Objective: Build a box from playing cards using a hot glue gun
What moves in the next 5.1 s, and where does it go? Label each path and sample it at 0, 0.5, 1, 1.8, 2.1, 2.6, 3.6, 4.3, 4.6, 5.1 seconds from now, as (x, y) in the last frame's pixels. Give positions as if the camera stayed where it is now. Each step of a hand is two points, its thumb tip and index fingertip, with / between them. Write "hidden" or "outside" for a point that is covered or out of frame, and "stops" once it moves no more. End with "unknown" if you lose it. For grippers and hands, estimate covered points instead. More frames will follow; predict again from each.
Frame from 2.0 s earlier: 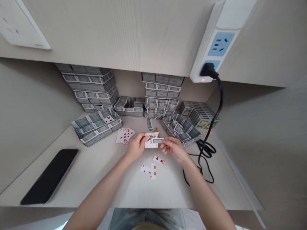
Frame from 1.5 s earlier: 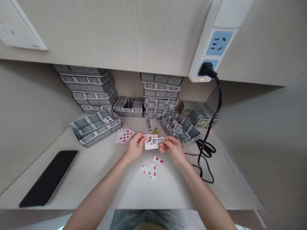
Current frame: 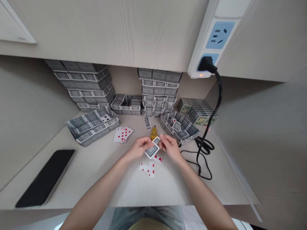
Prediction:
joker playing card: (153, 149) (152, 151) (169, 119) hidden hidden (168, 116) (148, 140) (147, 135) (149, 135) (147, 137)
playing card strip with hearts: (156, 141) (156, 144) (170, 126) hidden hidden hidden (151, 130) (143, 129) stops
left hand: (155, 144)/(150, 148) (155, 145)/(153, 150) (134, 127)/(143, 134) (128, 136)/(126, 129) (130, 135)/(126, 129) (134, 134)/(133, 128) (147, 137)/(144, 144) (148, 138)/(148, 128) (147, 137)/(148, 129) (144, 134)/(146, 135)
right hand: (161, 136)/(161, 145) (156, 139)/(156, 143) (172, 132)/(171, 129) (163, 147)/(159, 135) (168, 127)/(164, 124) (169, 118)/(169, 119) (150, 137)/(152, 137) (151, 139)/(148, 134) (155, 134)/(149, 139) (154, 134)/(150, 141)

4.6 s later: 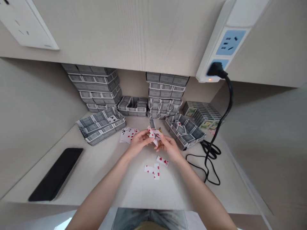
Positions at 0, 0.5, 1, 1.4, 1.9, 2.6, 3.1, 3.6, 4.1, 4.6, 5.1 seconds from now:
joker playing card: (155, 137) (153, 138) (146, 131) (144, 130) (148, 135) (147, 133) (147, 132) (141, 129) (147, 135) (150, 139) (156, 146)
playing card strip with hearts: (150, 130) (149, 130) (140, 124) (137, 124) (146, 127) (145, 126) (142, 124) (135, 121) (145, 127) (151, 130) (159, 136)
yellow hot glue gun: (158, 144) (158, 144) (160, 139) (167, 133) (161, 138) (161, 138) (160, 138) (163, 135) (161, 142) (165, 145) (165, 145)
left hand: (154, 139)/(154, 131) (150, 135)/(152, 137) (141, 130)/(143, 134) (138, 129)/(140, 133) (146, 134)/(147, 138) (145, 133)/(146, 136) (143, 131)/(144, 134) (135, 128)/(136, 130) (142, 132)/(143, 135) (147, 135)/(148, 139) (151, 141)/(153, 146)
right hand: (161, 136)/(155, 141) (160, 136)/(156, 142) (166, 147)/(162, 138) (164, 138)/(164, 138) (155, 141)/(158, 144) (155, 141)/(158, 144) (155, 141)/(158, 144) (160, 140)/(163, 138) (157, 151)/(164, 138) (156, 148)/(154, 137) (158, 141)/(162, 144)

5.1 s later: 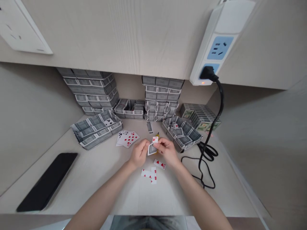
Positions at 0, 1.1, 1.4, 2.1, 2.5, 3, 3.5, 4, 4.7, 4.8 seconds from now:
joker playing card: (152, 149) (169, 137) (181, 133) stops
playing card strip with hearts: (155, 139) (174, 135) (178, 127) stops
ten of diamonds playing card: (132, 139) (132, 139) (136, 138) (137, 135) (149, 145) (155, 145) (151, 143) (150, 143) (153, 145) (152, 145)
left hand: (148, 144)/(149, 149) (138, 140)/(133, 128) (136, 141)/(134, 130) (139, 138)/(138, 129) (146, 137)/(147, 130) (152, 143)/(155, 135) (153, 144)/(153, 137) (152, 142)/(152, 137) (151, 143)/(150, 139) (152, 143)/(151, 140)
right hand: (154, 144)/(158, 147) (174, 135)/(176, 141) (183, 130)/(183, 134) (180, 133)/(184, 124) (146, 156)/(150, 133) (147, 151)/(151, 138) (151, 147)/(150, 141) (154, 143)/(153, 140) stops

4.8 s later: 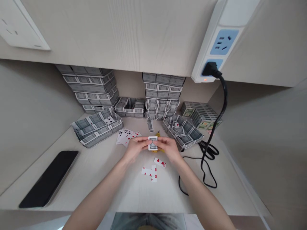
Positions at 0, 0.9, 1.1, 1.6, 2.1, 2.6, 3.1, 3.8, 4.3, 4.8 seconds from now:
left hand: (152, 142)/(151, 138) (153, 142)/(152, 140) (154, 143)/(152, 141) (157, 144)/(153, 147) (154, 143)/(151, 149) (153, 142)/(149, 149) (151, 140)/(146, 147) (152, 141)/(148, 148) (151, 140)/(147, 148) (157, 143)/(158, 142)
right hand: (155, 143)/(154, 140) (155, 143)/(155, 142) (155, 143)/(156, 143) (158, 138)/(157, 139) (159, 141)/(156, 141) (159, 142)/(155, 142) (157, 140)/(151, 145) (156, 140)/(157, 150) (154, 142)/(155, 148) (148, 149)/(148, 155)

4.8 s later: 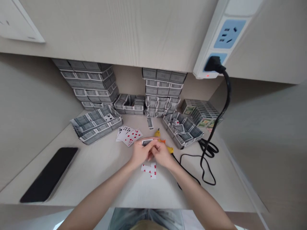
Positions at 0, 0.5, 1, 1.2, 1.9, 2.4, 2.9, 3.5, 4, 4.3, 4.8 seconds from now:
ten of diamonds playing card: (147, 142) (146, 144) (149, 137) (151, 137) (146, 132) (141, 130) (146, 134) (146, 134) (145, 134) (143, 132) (142, 130)
left hand: (157, 141)/(158, 139) (151, 138)/(156, 140) (149, 138)/(153, 131) (150, 137)/(153, 135) (145, 133)/(144, 136) (138, 130)/(138, 134) (142, 133)/(141, 138) (141, 133)/(140, 139) (140, 132)/(139, 139) (139, 131)/(139, 136) (137, 130)/(137, 135)
right hand: (147, 147)/(148, 152) (148, 143)/(150, 151) (149, 146)/(147, 140) (160, 134)/(150, 145) (163, 149)/(159, 142) (164, 142)/(164, 142) (159, 145)/(160, 146) (160, 144)/(159, 144) (161, 143)/(161, 144) (162, 144)/(165, 142) (164, 148)/(163, 147)

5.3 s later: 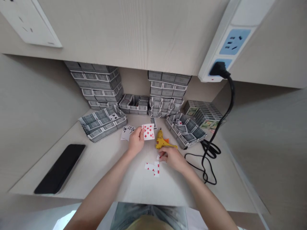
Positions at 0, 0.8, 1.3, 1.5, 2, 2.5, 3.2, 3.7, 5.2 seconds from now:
ten of diamonds playing card: (148, 132) (155, 138) (157, 142) (160, 145) (159, 151) (159, 151) (158, 143) (158, 152) hidden
playing card strip with hearts: (160, 157) (162, 140) (163, 141) (165, 142) (164, 145) (166, 143) (165, 143) (164, 156) hidden
left hand: (144, 130)/(144, 135) (150, 135)/(149, 141) (154, 138)/(155, 141) (155, 141)/(160, 139) (162, 146)/(163, 146) (164, 145)/(159, 148) (158, 139)/(155, 145) (161, 142)/(156, 151) (149, 131)/(148, 125)
right hand: (161, 159)/(158, 155) (167, 140)/(168, 143) (168, 141)/(170, 143) (168, 140)/(171, 143) (166, 142)/(168, 145) (171, 138)/(167, 144) (165, 141)/(164, 145) (159, 151)/(163, 153) (160, 148)/(162, 134)

